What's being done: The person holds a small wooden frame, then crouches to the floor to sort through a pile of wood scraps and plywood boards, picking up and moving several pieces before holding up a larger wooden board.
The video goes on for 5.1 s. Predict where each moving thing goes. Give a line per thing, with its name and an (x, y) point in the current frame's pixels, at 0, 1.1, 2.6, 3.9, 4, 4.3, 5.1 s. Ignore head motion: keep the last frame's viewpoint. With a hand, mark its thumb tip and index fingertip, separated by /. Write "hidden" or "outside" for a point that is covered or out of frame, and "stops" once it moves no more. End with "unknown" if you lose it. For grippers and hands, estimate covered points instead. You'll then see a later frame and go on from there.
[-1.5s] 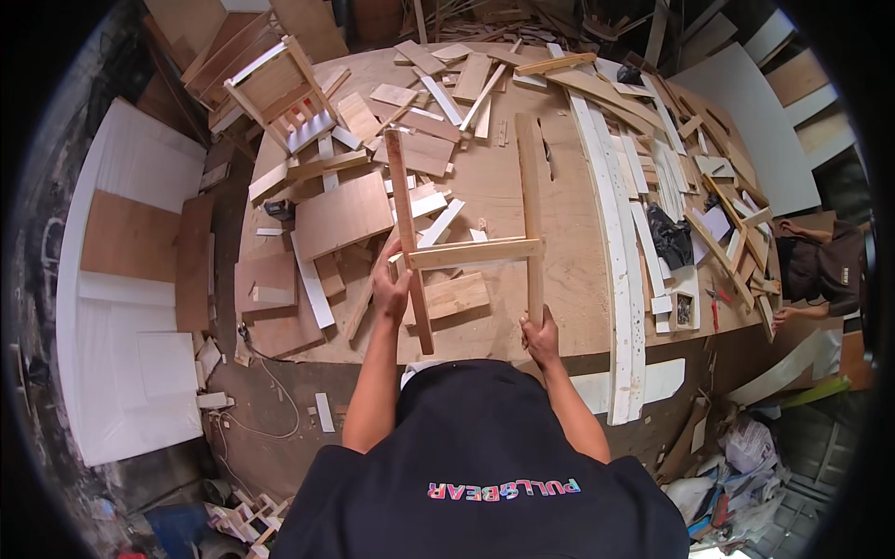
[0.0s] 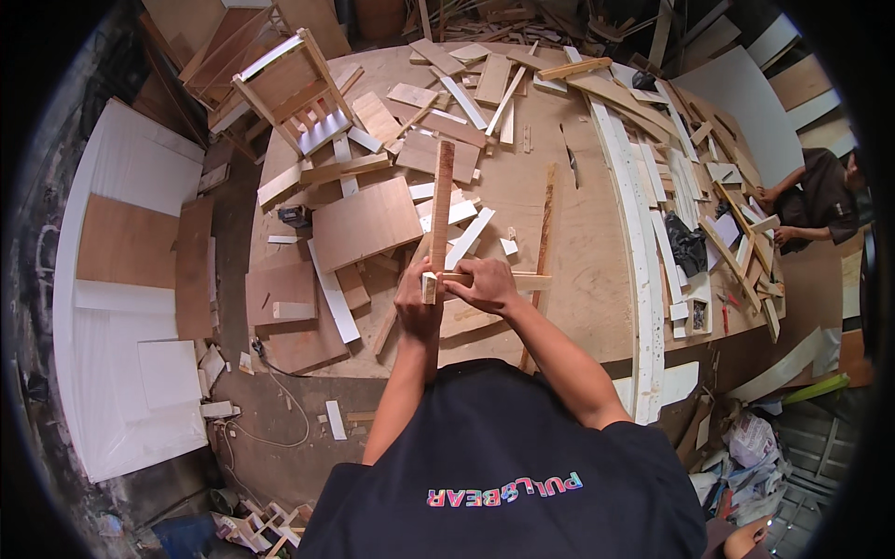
H-shaped wooden frame: (482, 279) (474, 279) (472, 277) (494, 260) (497, 261) (517, 235) (462, 235)
left hand: (438, 273)/(428, 265) (425, 279)/(424, 263) (414, 238)/(412, 242) (492, 308)/(482, 297) (495, 310)/(485, 298) (503, 303)/(489, 281) (480, 313)/(465, 288)
right hand: (444, 285)/(460, 280) (446, 269)/(456, 277) (434, 270)/(444, 281) (528, 228)/(503, 236) (545, 227)/(515, 234) (585, 242)/(561, 251) (502, 275)/(510, 286)

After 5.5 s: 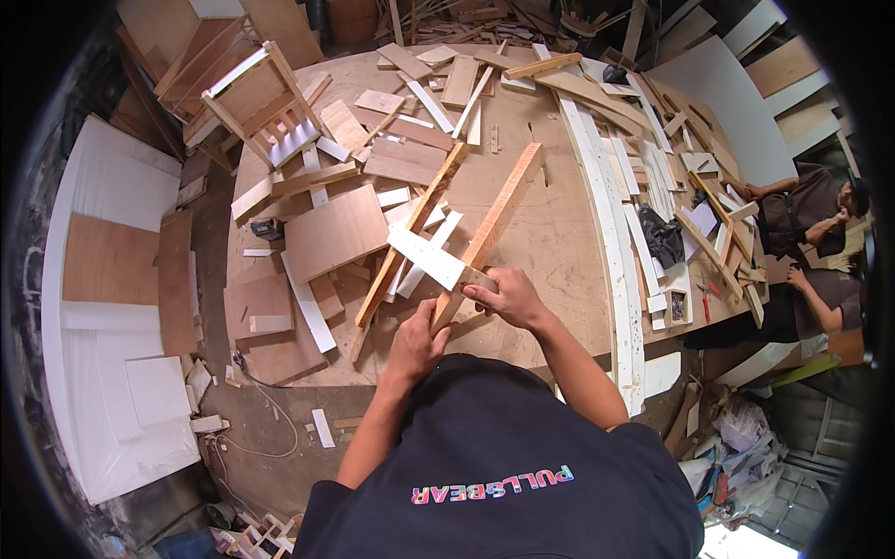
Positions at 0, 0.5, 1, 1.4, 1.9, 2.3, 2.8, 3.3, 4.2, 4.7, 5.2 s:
H-shaped wooden frame: (431, 256) (473, 257) (478, 238) (455, 244) (491, 253) (490, 249) (470, 245) (470, 246) (450, 226) (460, 204) (496, 193)
left hand: (452, 325)/(439, 303) (463, 281)/(452, 236) (468, 261)/(452, 235) (451, 294)/(454, 301) (476, 312)/(446, 306) (468, 308)/(445, 303) (446, 299)/(423, 293) (445, 301)/(422, 298) (394, 271)/(393, 283) (388, 265)/(382, 260) (389, 289)/(383, 268)
right hand: (465, 287)/(481, 297) (533, 241)/(521, 276) (555, 201)/(521, 248) (534, 217)/(518, 258) (511, 220)/(517, 256) (505, 222)/(511, 258) (499, 221)/(506, 248) (489, 220)/(495, 249) (516, 236)/(541, 225) (514, 241)/(516, 248) (538, 238)/(540, 243)

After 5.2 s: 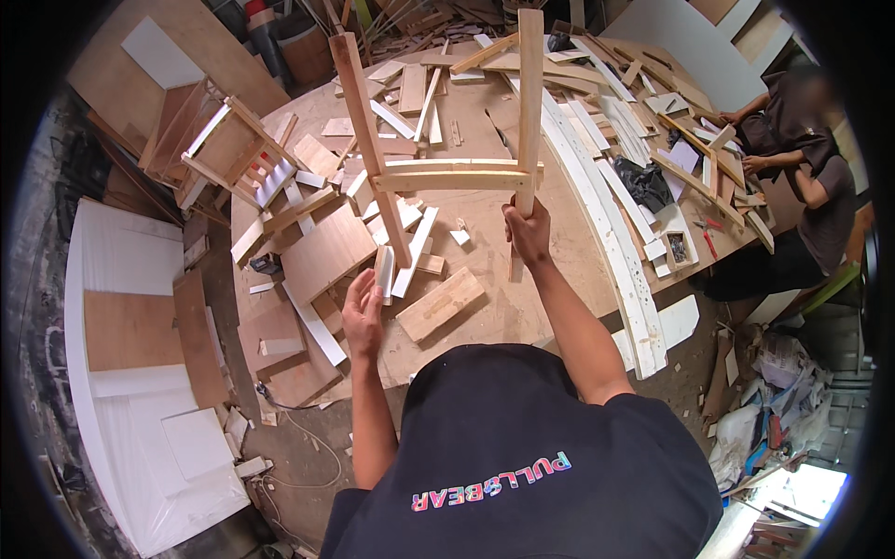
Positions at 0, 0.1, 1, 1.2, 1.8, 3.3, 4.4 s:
H-shaped wooden frame: (454, 176) (458, 187) (465, 247) (460, 249) (478, 225) (516, 270) (516, 270)
left hand: (374, 287)/(367, 270) (367, 279)/(356, 260) (346, 233)/(368, 213) (345, 235)/(367, 210) (385, 290)/(370, 271) (426, 402)/(420, 394) (250, 460)/(252, 455)
right hand: (505, 207)/(509, 212) (508, 214)/(513, 217) (530, 264)/(550, 222) (533, 236)/(562, 184) (572, 170)/(567, 181) (468, 381)/(465, 365) (245, 423)/(246, 417)

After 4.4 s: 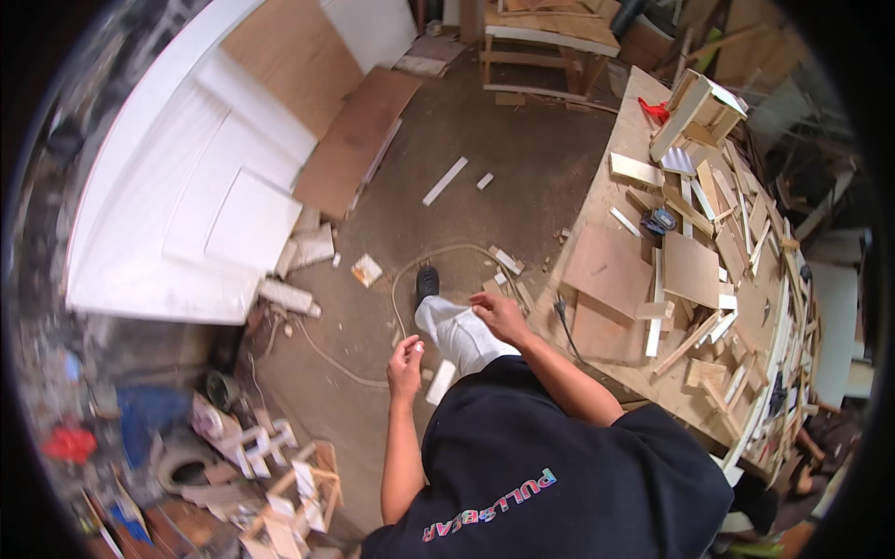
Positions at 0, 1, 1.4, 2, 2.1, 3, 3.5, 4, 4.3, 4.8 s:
left hand: (417, 343)/(415, 336) (469, 59)/(472, 62) (552, 40)/(553, 43) (621, 45)/(618, 47) (643, 47)/(640, 50) (730, 102)/(729, 104) (739, 142)/(739, 143) (741, 168)/(739, 169) (734, 163)/(733, 161) (721, 151)/(722, 150)
right hand: (474, 308)/(472, 299) (503, 86)/(507, 86) (579, 66)/(583, 69) (649, 79)/(650, 83) (663, 82)/(664, 87) (738, 131)/(737, 134) (756, 164)/(756, 166) (741, 176)/(742, 174) (735, 172)/(737, 168) (735, 176)/(734, 173)

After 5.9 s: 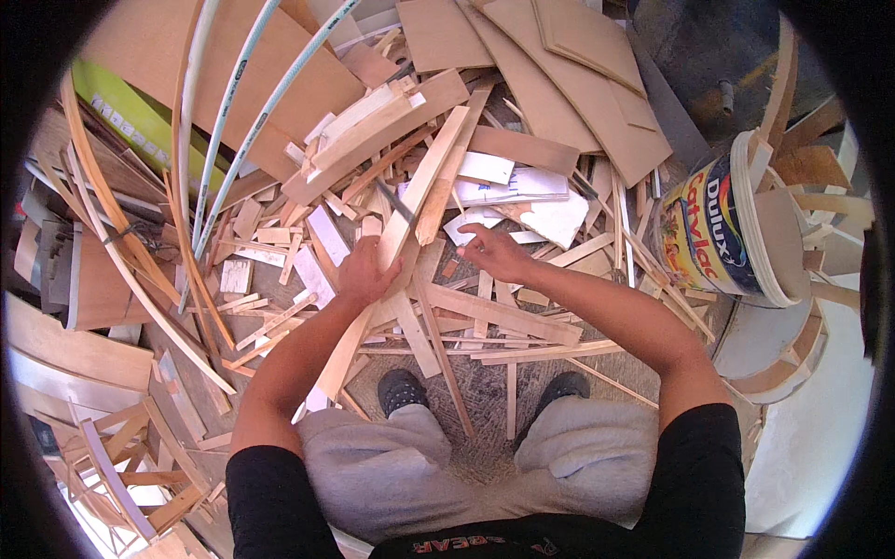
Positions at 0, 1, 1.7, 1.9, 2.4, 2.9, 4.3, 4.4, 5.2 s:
long pale wooden plank: (392, 238) (483, 187) (507, 233) (512, 228) (501, 224) (490, 226) (533, 216) (535, 218) (511, 214)
black rubber strap loop: (396, 203) (464, 163) (331, 144) (345, 137) (347, 142) (370, 164) (420, 190) stops
plywood piece with white wooden blocks: (371, 133) (371, 133) (371, 133) (371, 133) (371, 133) (371, 133) (328, 202) (327, 203) (302, 246)
left hand: (400, 259)/(375, 240) (457, 192)/(452, 178) (330, 156)/(320, 138) (348, 179)/(346, 169) (404, 249)/(396, 223) (379, 256)/(366, 238) (327, 238)/(313, 228) (323, 238)/(309, 228) (351, 252)/(331, 217)
right hand: (458, 254)/(462, 232) (487, 185)/(477, 181) (526, 255)/(519, 221) (525, 254)/(522, 212) (494, 246)/(494, 190) (509, 263)/(512, 219) (521, 236)/(535, 201) (522, 232)/(535, 197) (486, 227)/(480, 183)

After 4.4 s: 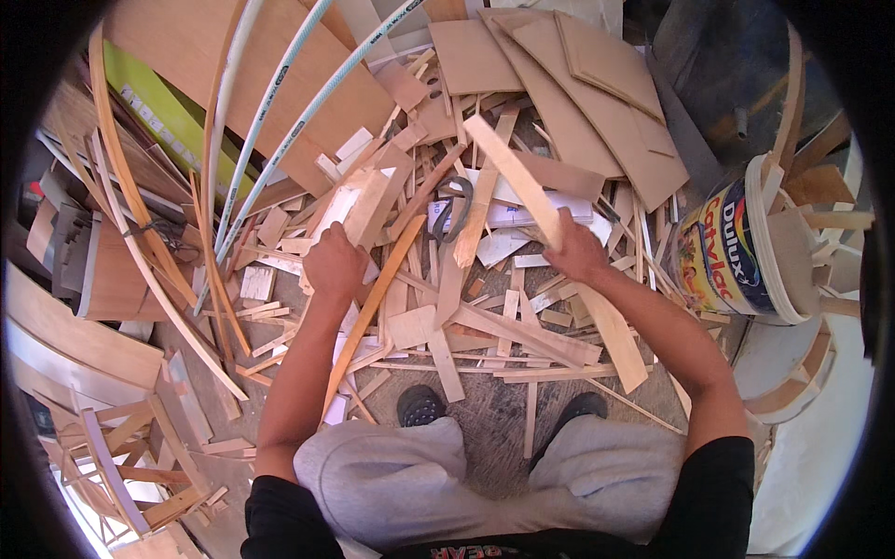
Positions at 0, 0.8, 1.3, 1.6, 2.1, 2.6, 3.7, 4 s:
long pale wooden plank: (559, 240) (538, 236) (552, 226) stops
flat tan plywood strip: (524, 334) (524, 334) (491, 324) (493, 276) (516, 271) (530, 285) (544, 347) (544, 347)
plywood piece with white wooden blocks: (357, 217) (328, 257) (335, 259) stops
left hand: (351, 251)/(338, 240) (378, 267)/(360, 231) (450, 325)/(434, 283) (446, 333)/(430, 277) (454, 355)/(478, 305) (441, 329)/(456, 294) (505, 293)/(512, 283) (524, 262)/(536, 233)
right hand: (547, 254)/(559, 220) (512, 248)/(510, 204) (506, 340)/(492, 305) (541, 292)/(531, 267) (545, 304)/(531, 278) (546, 302)/(535, 274) (567, 273)/(580, 246) (614, 195)/(642, 185)

